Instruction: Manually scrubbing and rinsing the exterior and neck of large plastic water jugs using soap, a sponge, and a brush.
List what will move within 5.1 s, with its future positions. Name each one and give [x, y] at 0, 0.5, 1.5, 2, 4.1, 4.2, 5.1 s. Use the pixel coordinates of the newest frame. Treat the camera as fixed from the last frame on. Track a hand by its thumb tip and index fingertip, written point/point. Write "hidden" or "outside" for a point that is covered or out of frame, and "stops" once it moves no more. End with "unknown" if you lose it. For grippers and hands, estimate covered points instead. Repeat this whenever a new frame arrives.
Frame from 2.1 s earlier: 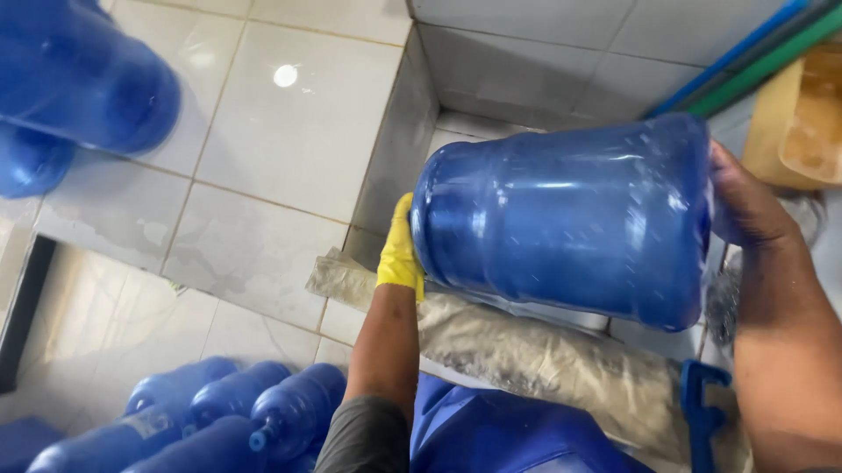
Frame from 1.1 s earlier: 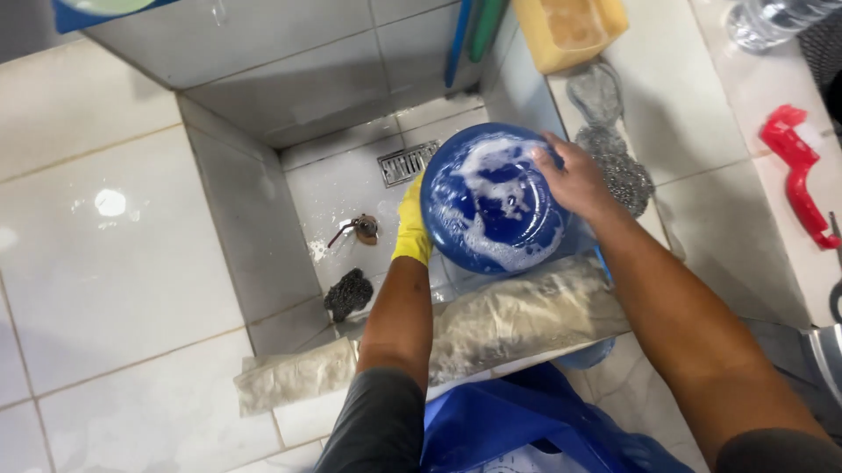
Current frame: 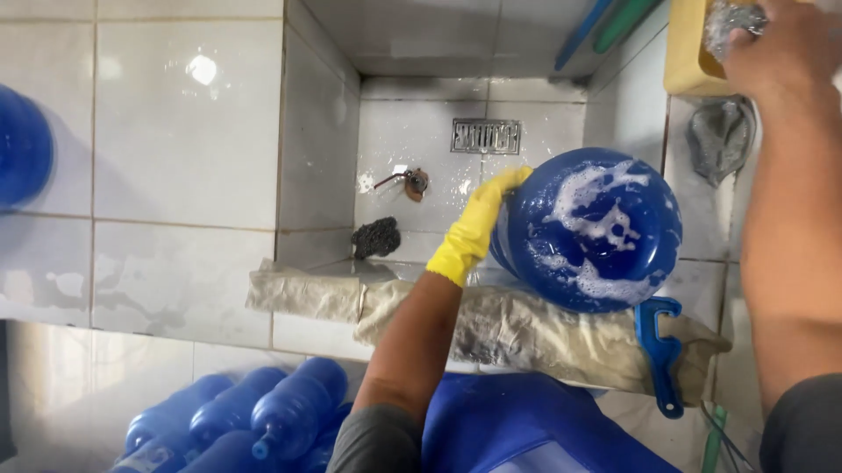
large blue plastic water jug: [588, 230] [566, 239] [578, 230] [572, 231] [561, 241] [557, 243] [575, 230]
silver steel wool scrubber: [732, 29] [576, 185] [571, 228] [586, 232] [511, 208] [551, 184] [629, 182]
left hand: [524, 164]/[543, 179] [529, 141]/[557, 162] [524, 205]/[521, 185] [570, 194]/[538, 167] [523, 230]/[510, 199] [563, 257]/[506, 201] [584, 192]/[572, 153]
right hand: [727, 43]/[754, 16] [587, 151]/[593, 149] [560, 233]/[566, 230] [577, 232]/[590, 199] [529, 191]/[533, 217] [543, 177]/[547, 177] [607, 187]/[612, 157]

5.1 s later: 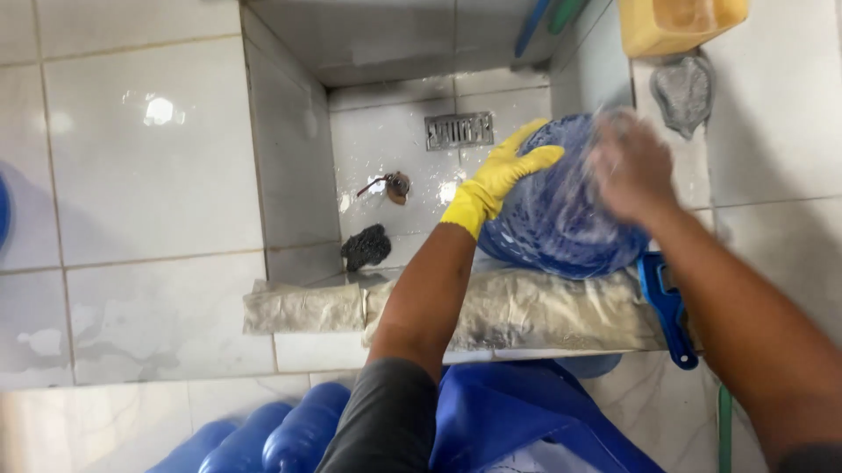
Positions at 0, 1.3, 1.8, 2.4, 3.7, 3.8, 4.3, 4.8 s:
silver steel wool scrubber: [612, 142] [608, 146] [507, 175] [603, 154] [563, 164] [576, 149] [625, 138] [565, 116]
left hand: [570, 159]/[550, 125] [566, 169]/[537, 130] [553, 219]/[492, 169] [571, 149]/[551, 121] [561, 137]/[547, 120] [555, 134]/[541, 123] [578, 175]/[552, 124] [553, 189]/[503, 146]
right hand: [588, 155]/[588, 126] [586, 132]/[587, 130] [497, 170]/[503, 175] [599, 158]/[599, 127] [568, 176]/[571, 155] [569, 169]/[571, 156] [612, 142]/[621, 119] [553, 117]/[559, 117]

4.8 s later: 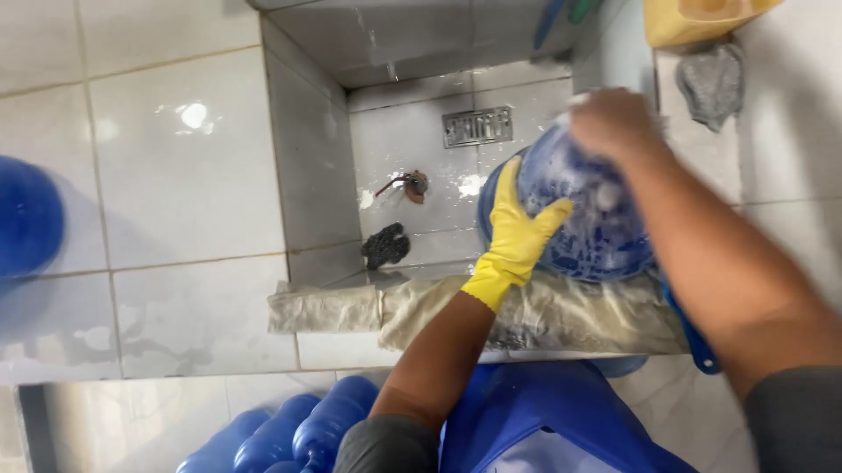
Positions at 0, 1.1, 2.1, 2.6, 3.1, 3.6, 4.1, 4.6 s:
large blue plastic water jug: [572, 204] [537, 200] [429, 195] [322, 173] [345, 162] [407, 119] [428, 153] [387, 134]
silver steel wool scrubber: [589, 116] [672, 162] [702, 170] [719, 175] stops
left hand: [570, 202]/[519, 157] [505, 205]/[458, 170] [427, 210]/[375, 160] [301, 168]/[260, 142] [310, 152]/[263, 129] [371, 97]/[353, 72] [392, 148]/[386, 138] [372, 91]/[378, 82]
right hand: [573, 122]/[581, 121] [672, 180]/[681, 152] [505, 146]/[503, 128] outside outside [394, 125]/[404, 107] [338, 99]/[352, 100] [372, 103]/[403, 62]

